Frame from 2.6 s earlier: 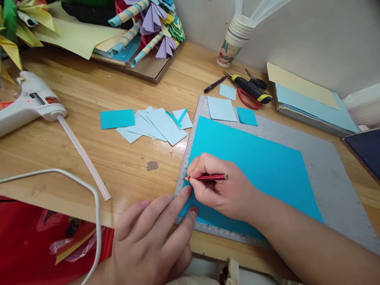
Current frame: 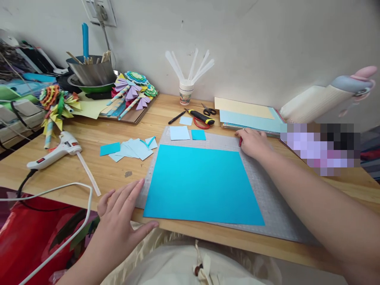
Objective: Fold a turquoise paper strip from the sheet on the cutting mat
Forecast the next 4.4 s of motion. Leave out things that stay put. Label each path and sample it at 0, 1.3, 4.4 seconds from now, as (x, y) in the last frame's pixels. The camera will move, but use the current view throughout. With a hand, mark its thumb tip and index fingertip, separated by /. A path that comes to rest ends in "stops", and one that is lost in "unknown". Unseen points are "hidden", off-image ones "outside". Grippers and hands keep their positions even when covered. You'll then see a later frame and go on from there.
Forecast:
large turquoise paper sheet: (202, 182) (237, 110) (203, 167)
left hand: (153, 217)/(144, 182) (156, 156)/(155, 163) (191, 206)/(194, 206)
right hand: (244, 138)/(236, 134) (268, 238)/(269, 206) (236, 213)/(219, 206)

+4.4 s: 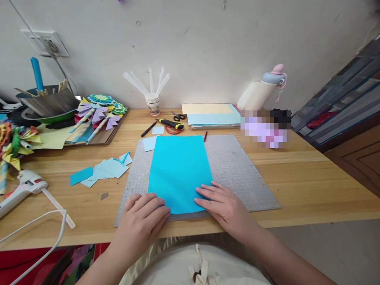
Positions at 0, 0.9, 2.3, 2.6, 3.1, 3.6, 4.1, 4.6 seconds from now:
large turquoise paper sheet: (180, 171) (179, 162) (177, 155) (176, 155) (176, 162) (175, 165) stops
right hand: (208, 205)/(195, 202) (205, 179)/(217, 182) (203, 157)/(203, 163) (194, 173)/(190, 159) (206, 182)/(211, 183) (171, 214)/(158, 196) (169, 219)/(158, 199) (172, 216)/(160, 203)

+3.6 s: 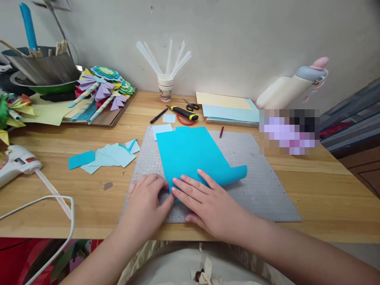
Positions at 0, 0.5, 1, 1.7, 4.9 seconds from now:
left hand: (170, 191)/(167, 193) (160, 191)/(169, 181) stops
right hand: (186, 216)/(171, 193) (181, 220)/(168, 195) (185, 218)/(172, 201) (187, 217)/(172, 206) (186, 217)/(175, 202)

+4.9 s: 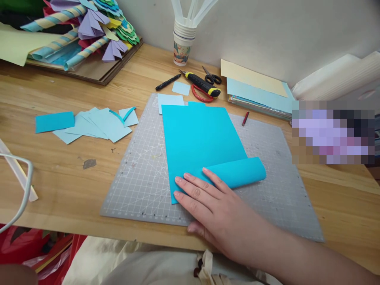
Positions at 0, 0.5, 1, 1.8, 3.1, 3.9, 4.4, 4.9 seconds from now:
right hand: (189, 221)/(175, 197) (189, 220)/(174, 199) (191, 219)/(175, 205) (190, 218)/(173, 201) (190, 219)/(174, 204) (188, 225)/(172, 212) (181, 233)/(176, 206) (231, 217)/(214, 195)

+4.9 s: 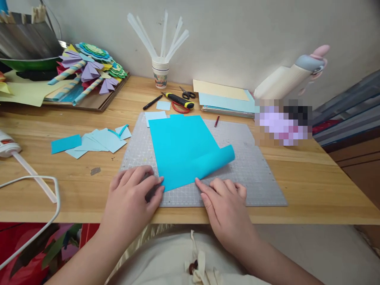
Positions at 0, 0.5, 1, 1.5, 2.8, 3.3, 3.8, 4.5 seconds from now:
large turquoise paper sheet: (185, 150) (186, 150) (187, 144) (188, 141) (185, 148) (180, 153) (189, 153) (189, 159)
left hand: (160, 186)/(161, 184) (159, 186)/(160, 183) (190, 184)/(194, 175) (190, 174)/(191, 178) (178, 186)/(183, 187) (197, 187)/(199, 190) (155, 191)/(157, 198) (172, 193)/(173, 175)
right hand: (206, 193)/(195, 181) (241, 177)/(230, 170) (215, 180)/(206, 168) (209, 174)/(202, 173) (223, 177)/(220, 173) (209, 185)/(205, 188) (220, 180)/(218, 185) (216, 206)/(211, 199)

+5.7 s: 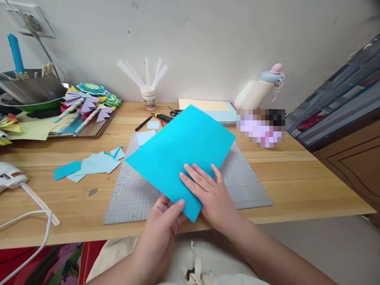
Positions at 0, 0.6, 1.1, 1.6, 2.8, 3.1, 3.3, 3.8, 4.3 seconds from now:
large turquoise paper sheet: (183, 157) (178, 180) (176, 177) (174, 166) (174, 164) (174, 164) (175, 164) (175, 166) (176, 167)
left hand: (184, 199)/(185, 196) (140, 213)/(155, 200) (150, 218)/(162, 208) (150, 193)/(140, 200) (180, 206)/(184, 194) (180, 207)/(185, 195) (179, 206)/(184, 194) (215, 220)/(212, 195) (170, 222)/(169, 201)
right hand: (195, 192)/(179, 177) (204, 205)/(185, 201) (218, 201)/(202, 194) (209, 183)/(219, 192) (185, 216)/(182, 201) (196, 211)/(192, 199) (211, 207)/(206, 196) (217, 207)/(212, 197) (219, 205)/(213, 197)

